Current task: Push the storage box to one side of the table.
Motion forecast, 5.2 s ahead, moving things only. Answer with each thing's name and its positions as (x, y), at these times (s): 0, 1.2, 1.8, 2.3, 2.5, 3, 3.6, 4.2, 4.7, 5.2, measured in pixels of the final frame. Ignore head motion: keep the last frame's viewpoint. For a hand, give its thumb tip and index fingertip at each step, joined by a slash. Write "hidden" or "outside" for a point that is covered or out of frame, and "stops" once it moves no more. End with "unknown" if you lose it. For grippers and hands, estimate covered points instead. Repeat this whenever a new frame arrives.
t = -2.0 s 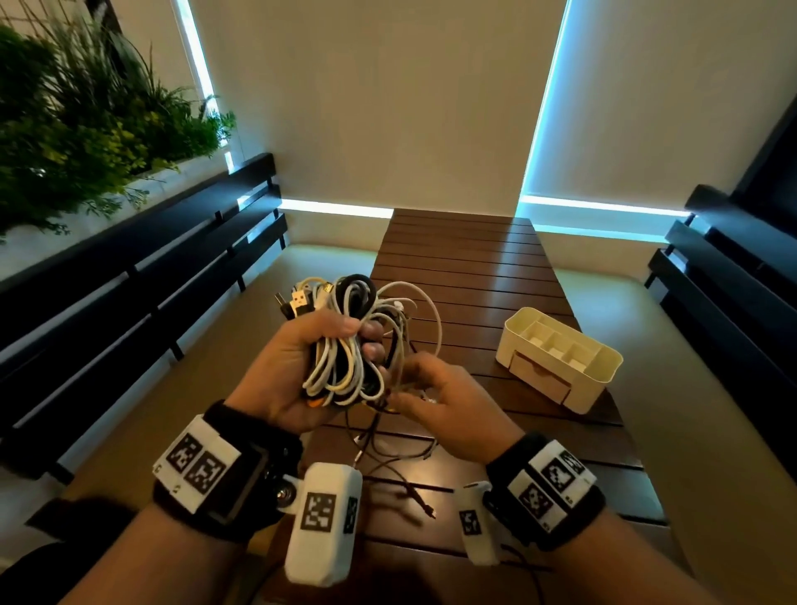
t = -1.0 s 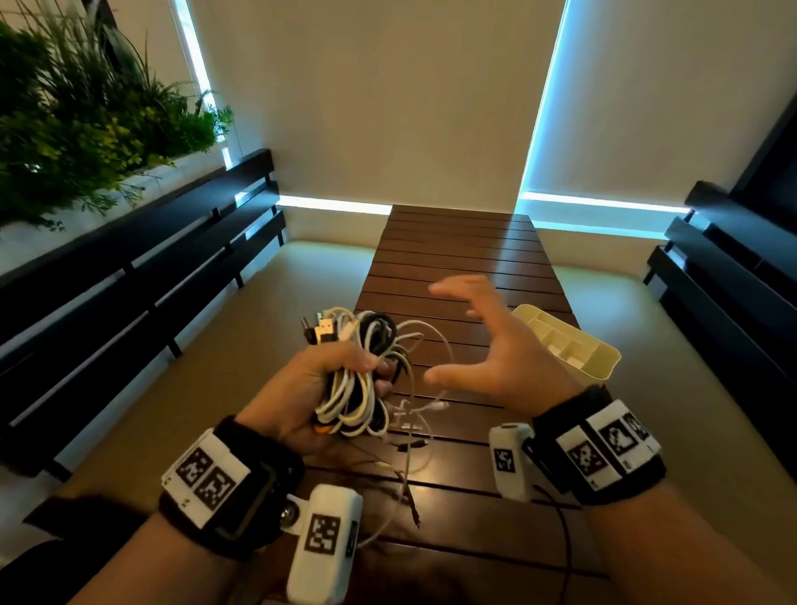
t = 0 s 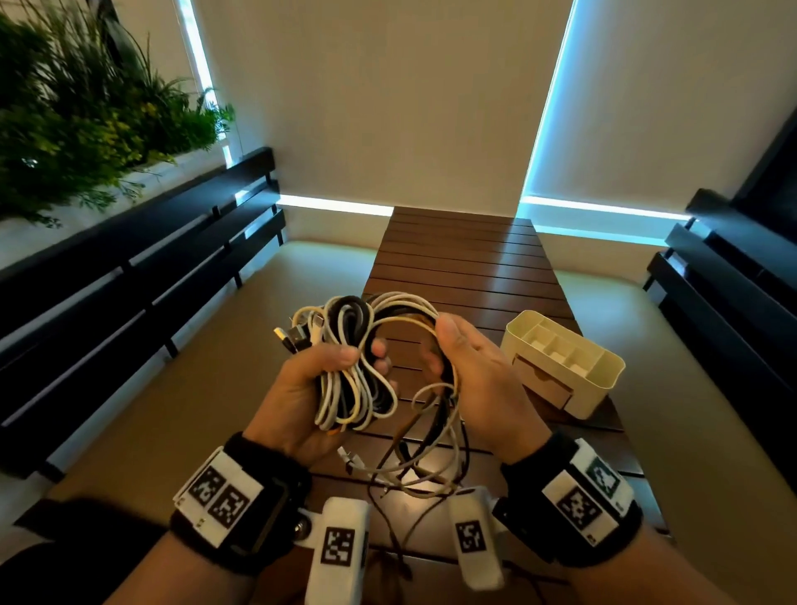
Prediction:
bundle of white and black cables: (349, 361) (390, 361) (347, 342) (296, 316) (288, 314) (292, 322) (272, 313) (267, 317) (339, 345) (313, 341)
left hand: (367, 362)/(381, 337) (422, 377)/(425, 345) (367, 332)/(386, 339) (314, 304)/(330, 292) (306, 301)/(319, 285) (309, 311)/(319, 308) (290, 299)/(299, 282) (282, 305)/(295, 295) (362, 347)/(376, 340) (337, 340)/(349, 339)
right hand: (444, 318)/(416, 344) (398, 334)/(387, 303) (392, 386)/(392, 373) (439, 397)/(446, 394) (448, 384)/(450, 405) (449, 358)/(443, 370) (407, 444)/(399, 434) (474, 361)/(470, 367) (355, 415)/(346, 359) (406, 373)/(408, 319)

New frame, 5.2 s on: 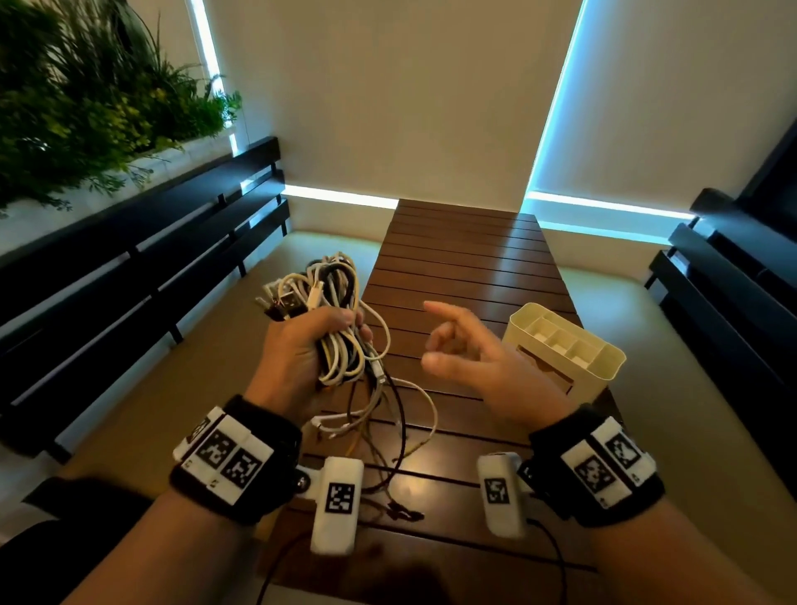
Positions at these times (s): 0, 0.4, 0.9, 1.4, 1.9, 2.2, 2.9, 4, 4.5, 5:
bundle of white and black cables: (329, 319) (364, 346) (387, 369) (419, 375) (430, 369) (415, 365) (384, 358) (389, 379) (382, 368) (403, 369)
left hand: (352, 320)/(363, 319) (387, 353)/(408, 348) (402, 368)/(430, 354) (438, 372)/(447, 358) (463, 369)/(473, 336) (444, 356)/(451, 350) (398, 341)/(417, 333) (421, 381)/(435, 377) (407, 374)/(422, 362) (422, 373)/(432, 343)
right hand: (418, 352)/(419, 303) (414, 347)/(392, 353) (423, 358)/(447, 301) (438, 340)/(474, 285) (476, 327)/(472, 281) (432, 337)/(444, 281) (411, 358)/(447, 325) (419, 378)/(413, 286) (427, 355)/(423, 350) (445, 322)/(410, 340)

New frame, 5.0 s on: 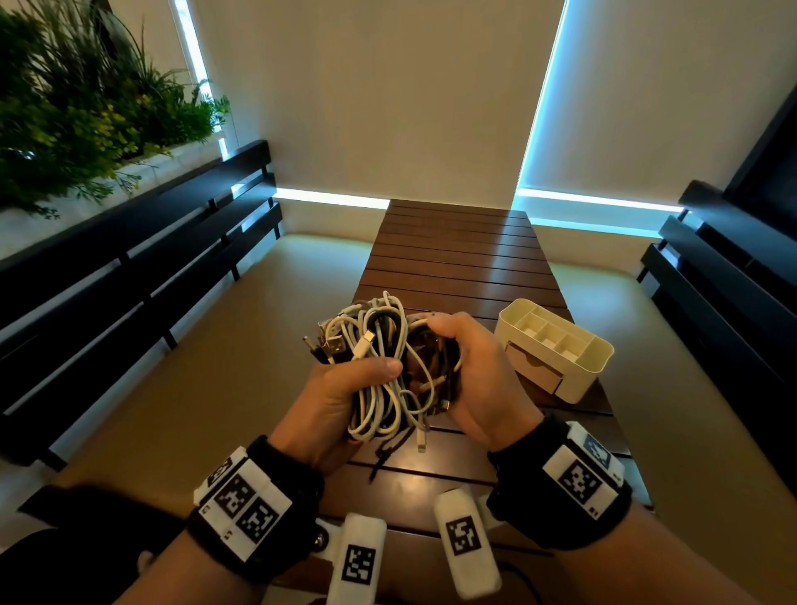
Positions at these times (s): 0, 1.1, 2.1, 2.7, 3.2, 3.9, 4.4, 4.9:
bundle of white and black cables: (382, 365) (382, 360) (387, 362) (377, 357) (377, 346) (356, 340) (354, 347) (363, 343)
left hand: (400, 368)/(412, 339) (417, 361)/(418, 339) (423, 364)/(423, 337) (415, 345)/(411, 317) (408, 340)/(417, 309) (368, 332)/(394, 314) (373, 342)/(392, 317) (374, 329)/(390, 309)
right hand: (422, 317)/(389, 337) (413, 286)/(370, 294) (422, 300)/(402, 286) (405, 318)/(394, 286) (451, 287)/(415, 269) (426, 350)/(412, 341) (445, 322)/(442, 304) (420, 319)/(392, 351)

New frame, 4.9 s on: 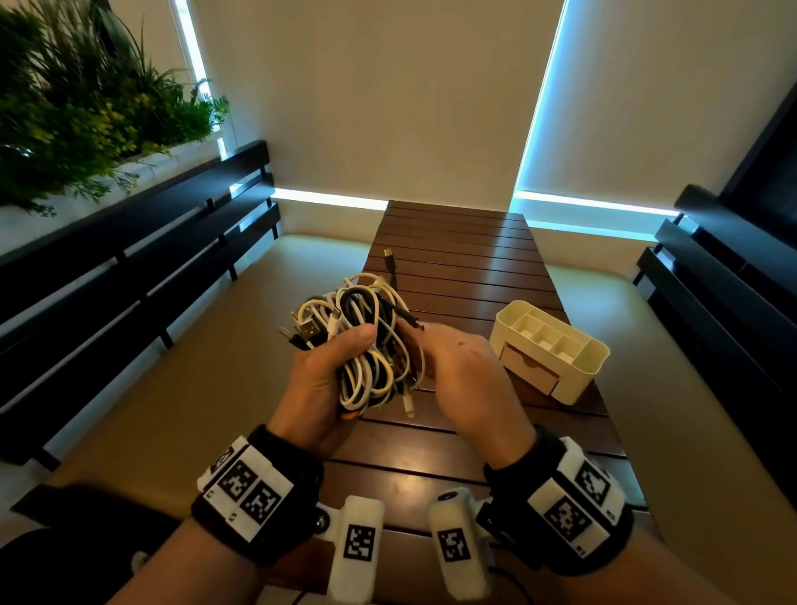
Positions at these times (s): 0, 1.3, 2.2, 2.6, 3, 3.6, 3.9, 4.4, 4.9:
bundle of white and black cables: (361, 342) (370, 352) (392, 331) (389, 331) (376, 330) (385, 327) (374, 358) (361, 365) (356, 389)
cream storage box with compartments: (548, 351) (548, 351) (548, 351) (548, 351) (547, 336) (507, 362) (452, 391) (441, 397) (441, 397)
small pink drawer: (529, 371) (529, 371) (529, 371) (529, 371) (529, 371) (489, 382) (437, 418) (424, 440) (429, 452)
left hand: (372, 329)/(388, 309) (388, 341)/(395, 324) (413, 315)/(422, 318) (406, 324)/(412, 325) (395, 324)/(398, 327) (398, 318)/(404, 322) (390, 349)/(395, 353) (378, 356)/(384, 356) (376, 381)/(377, 378)
right hand: (418, 319)/(390, 350) (387, 350)/(408, 340) (414, 316)/(433, 327) (426, 307)/(436, 323) (517, 338)/(520, 327) (492, 370)/(484, 368) (438, 412)/(432, 406) (445, 443)/(440, 439) (454, 461)/(453, 461)

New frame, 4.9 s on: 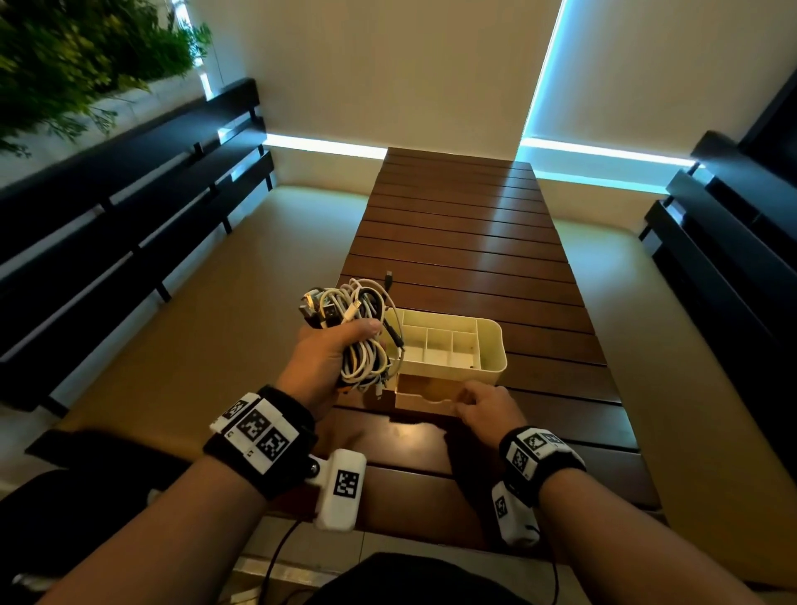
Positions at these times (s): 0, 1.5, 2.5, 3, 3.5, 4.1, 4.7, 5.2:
bundle of white and black cables: (356, 333) (457, 403) (461, 398) (459, 400) (446, 404) (431, 411) (422, 409) (424, 400)
small pink drawer: (430, 395) (443, 414) (446, 411) (435, 397) (430, 405) (424, 406) stops
left hand: (376, 325)/(377, 323) (462, 426)/(459, 360) (465, 422)/(460, 363) (455, 423)/(454, 366) (453, 434)/(441, 392) (423, 426)/(437, 401) (423, 422)/(438, 396) (418, 424)/(424, 386)
right hand: (453, 406)/(453, 406) (468, 431)/(467, 438) (459, 448)/(454, 449) (451, 424)/(462, 366) (447, 421)/(448, 391) (439, 433)/(436, 371) (430, 419)/(431, 412) (430, 425)/(426, 422)

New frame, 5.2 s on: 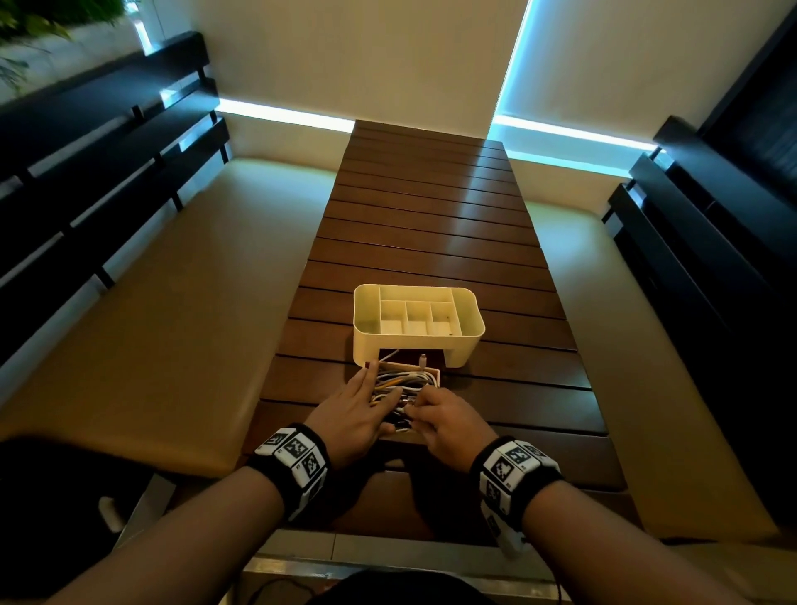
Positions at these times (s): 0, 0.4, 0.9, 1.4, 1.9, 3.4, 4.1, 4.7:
bundle of white and black cables: (401, 397) (406, 396) (404, 395) (400, 400) (410, 401) (404, 397) (418, 394) (426, 396)
left hand: (396, 424)/(400, 381) (398, 418)/(399, 355) (397, 416)/(403, 383) (391, 425)/(398, 390) (410, 408)/(410, 361) (409, 409)/(404, 373) (416, 398)/(410, 368) (419, 403)/(413, 381)
right hand: (408, 422)/(404, 418) (409, 420)/(404, 414) (409, 423)/(405, 414) (411, 420)/(406, 366) (405, 412)/(395, 374) (408, 399)/(405, 370) (441, 344)/(432, 324) (441, 361)/(430, 352)

